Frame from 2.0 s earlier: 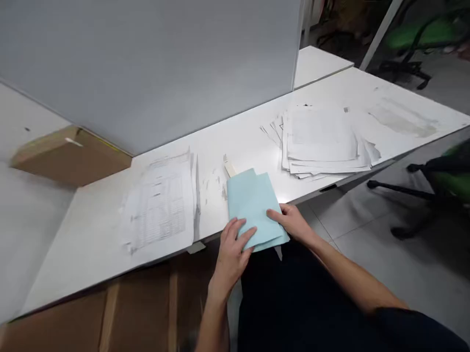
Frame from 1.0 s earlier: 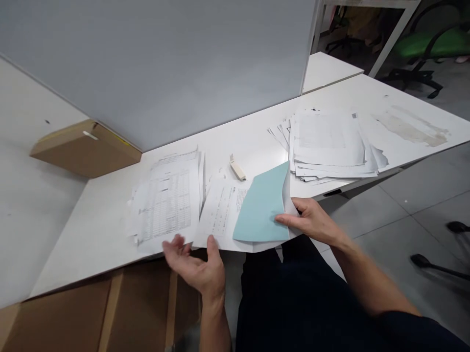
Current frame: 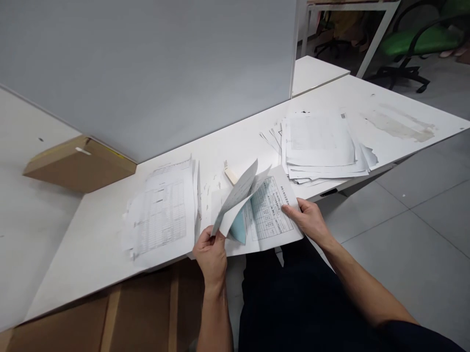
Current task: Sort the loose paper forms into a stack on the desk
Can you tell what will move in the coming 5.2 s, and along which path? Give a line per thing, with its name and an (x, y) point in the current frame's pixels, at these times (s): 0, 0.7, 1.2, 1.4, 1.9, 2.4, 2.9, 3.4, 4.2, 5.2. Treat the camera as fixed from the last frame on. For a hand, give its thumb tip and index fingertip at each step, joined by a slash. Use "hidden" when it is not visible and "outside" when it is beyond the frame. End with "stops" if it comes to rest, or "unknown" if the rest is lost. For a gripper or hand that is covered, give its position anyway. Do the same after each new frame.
white printed form with blue backing sheet: (261, 210) (250, 208) (252, 212) (256, 219) (258, 219) (259, 218) (259, 211) (251, 204) (245, 235) (263, 216)
creased white printed form: hidden hidden hidden hidden hidden (226, 198) (196, 196) hidden hidden (155, 218)
left hand: (223, 226)/(224, 229) (211, 241)/(206, 234) (223, 250)/(222, 249) (220, 252)/(219, 253) (263, 253)/(246, 228) (216, 225)/(216, 220) (201, 231)/(195, 224) (273, 229)/(271, 223) (224, 236)/(233, 218) (127, 202)/(115, 200)
right hand: (283, 207)/(283, 206) (289, 197)/(292, 203) (290, 207)/(299, 214) (289, 207)/(300, 214) (274, 219)/(299, 221) (266, 190)/(289, 191) (273, 177)/(291, 182) (269, 187)/(274, 192) (280, 217)/(280, 226) (272, 177)/(287, 175)

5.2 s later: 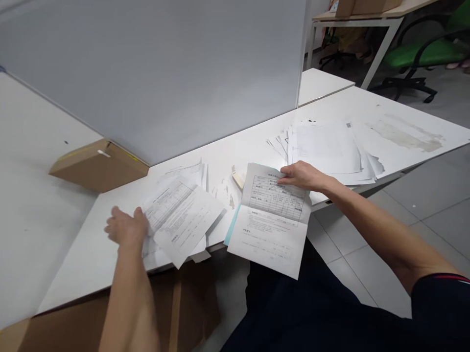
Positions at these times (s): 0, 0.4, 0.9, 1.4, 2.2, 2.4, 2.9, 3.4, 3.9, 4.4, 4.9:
white printed form with blue backing sheet: (270, 220) (263, 207) (256, 197) (248, 198) (244, 193) (251, 172) (257, 188) (260, 196) (289, 238) (283, 214) (285, 218)
left hand: (143, 203)/(132, 200) (240, 195)/(228, 175) (224, 186)/(223, 180) (218, 194)/(217, 189) (214, 190)/(219, 192) (218, 193)/(210, 187) (232, 206)/(199, 185) (234, 209)/(234, 205) (233, 203)/(232, 206) (248, 205)/(239, 193) (249, 200)/(240, 190)
right hand: (279, 182)/(294, 180) (270, 183)/(280, 182) (284, 181)/(277, 178) (280, 178)/(282, 175) (272, 180)/(266, 173) (273, 168)/(266, 164) (263, 175)/(262, 180) (260, 180)/(264, 183) (289, 194)/(288, 199) (305, 201)/(311, 211) (305, 195)/(319, 202)

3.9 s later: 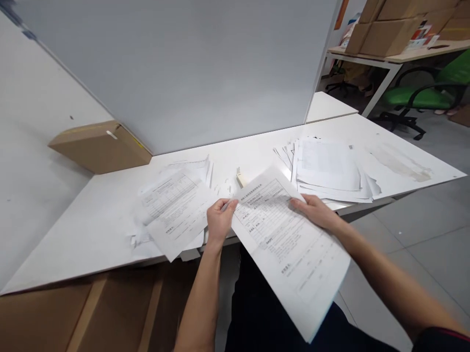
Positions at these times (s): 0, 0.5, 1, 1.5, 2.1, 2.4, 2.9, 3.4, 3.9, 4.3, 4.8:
white printed form with blue backing sheet: (288, 244) (284, 221) (284, 225) (286, 222) (286, 225) (285, 224) (308, 197) (331, 170) stops
creased white printed form: (176, 210) (176, 210) (176, 210) (176, 210) (176, 210) (176, 210) (176, 210) (182, 206) (215, 217) (262, 240) (273, 235)
left hand: (237, 202)/(235, 205) (249, 207)/(242, 195) (251, 203)/(243, 192) (250, 202)/(242, 185) (246, 199)/(245, 186) (244, 200)/(246, 188) (244, 201)/(237, 186) (220, 224)/(216, 211) (242, 244)/(247, 233) (256, 276)/(258, 275) (238, 242)/(243, 242)
right hand: (293, 201)/(290, 207) (306, 211)/(310, 222) (306, 205)/(318, 214) (305, 199)/(318, 209) (305, 193)/(311, 202) (304, 193)/(309, 201) unknown

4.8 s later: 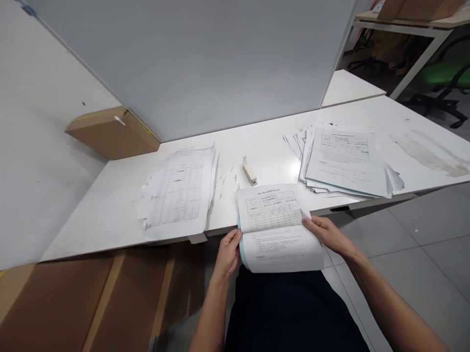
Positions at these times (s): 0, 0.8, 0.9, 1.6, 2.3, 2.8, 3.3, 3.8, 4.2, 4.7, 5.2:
creased white printed form: (276, 228) (290, 231) (301, 233) (353, 262) (298, 241) (270, 232) (271, 237) (269, 232) (272, 235) (271, 235) (285, 237)
light blue printed form: (242, 251) (252, 248) (254, 237) (246, 238) (241, 228) (228, 211) (230, 210) hidden hidden hidden hidden
left hand: (241, 231)/(246, 230) (241, 234)/(246, 241) (236, 234)/(239, 243) (216, 235)/(218, 234) (223, 223)/(226, 233) (231, 225)/(236, 231) (235, 227)/(239, 230) (246, 233)/(243, 221) (252, 236)/(248, 224) (250, 239)/(246, 231) (253, 212)/(249, 196)
right hand: (304, 219)/(301, 230) (326, 222)/(316, 228) (335, 220)/(329, 227) (361, 206)/(358, 213) (318, 214)/(311, 216) (299, 222)/(303, 233) (295, 222)/(291, 223) (292, 223)/(294, 225) (293, 225)/(290, 226) (295, 227)/(292, 227) (304, 225)/(299, 221)

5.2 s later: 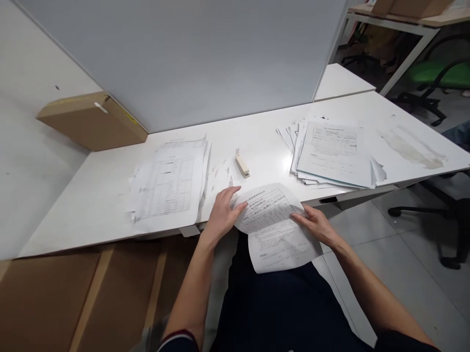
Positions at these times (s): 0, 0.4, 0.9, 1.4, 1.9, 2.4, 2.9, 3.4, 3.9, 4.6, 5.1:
creased white printed form: (275, 226) (283, 220) (263, 204) (262, 189) (264, 180) (261, 177) (268, 181) (256, 205) (269, 201) (282, 214) (282, 208)
left hand: (245, 203)/(241, 188) (263, 199)/(264, 189) (230, 182)/(229, 179) (222, 178)/(221, 176) (218, 187)/(220, 182) (220, 184)/(219, 181) (217, 191)/(219, 179) (231, 199)/(234, 194) (245, 209)/(248, 210) (240, 194)/(241, 198) (238, 179)/(242, 166)
right hand: (294, 214)/(289, 211) (304, 211)/(297, 209) (314, 199)/(309, 196) (297, 191)/(296, 187) (308, 179)/(297, 172) (300, 176)/(298, 180) (293, 203)/(291, 206) (309, 203)/(304, 199) (294, 201)/(291, 201) (306, 192)/(304, 196) (307, 187)/(303, 190)

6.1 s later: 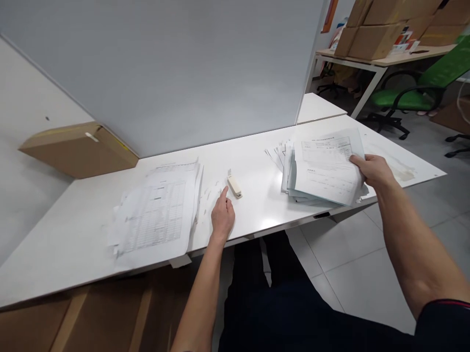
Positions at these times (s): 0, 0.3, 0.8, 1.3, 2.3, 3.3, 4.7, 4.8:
white sheet with dense printed table: (154, 214) (154, 214) (154, 214) (159, 213) (254, 223) (256, 225) (298, 181) (311, 154)
mostly blank white sheet: hidden hidden hidden hidden (157, 202) (156, 200) (245, 209) (234, 190)
left hand: (229, 201)/(226, 187) (232, 204)/(231, 190) (191, 231)/(182, 230) (173, 237)/(175, 237) (183, 230)/(173, 222) (170, 227)/(173, 229) (209, 227)/(206, 217) (193, 211)/(186, 201)
right hand: (348, 156)/(349, 161) (343, 155)/(350, 155) (283, 195)/(281, 189) (242, 224)/(239, 228) (274, 218)/(268, 218) (274, 218)/(268, 219) (285, 219)/(279, 219) (284, 202)/(276, 202)

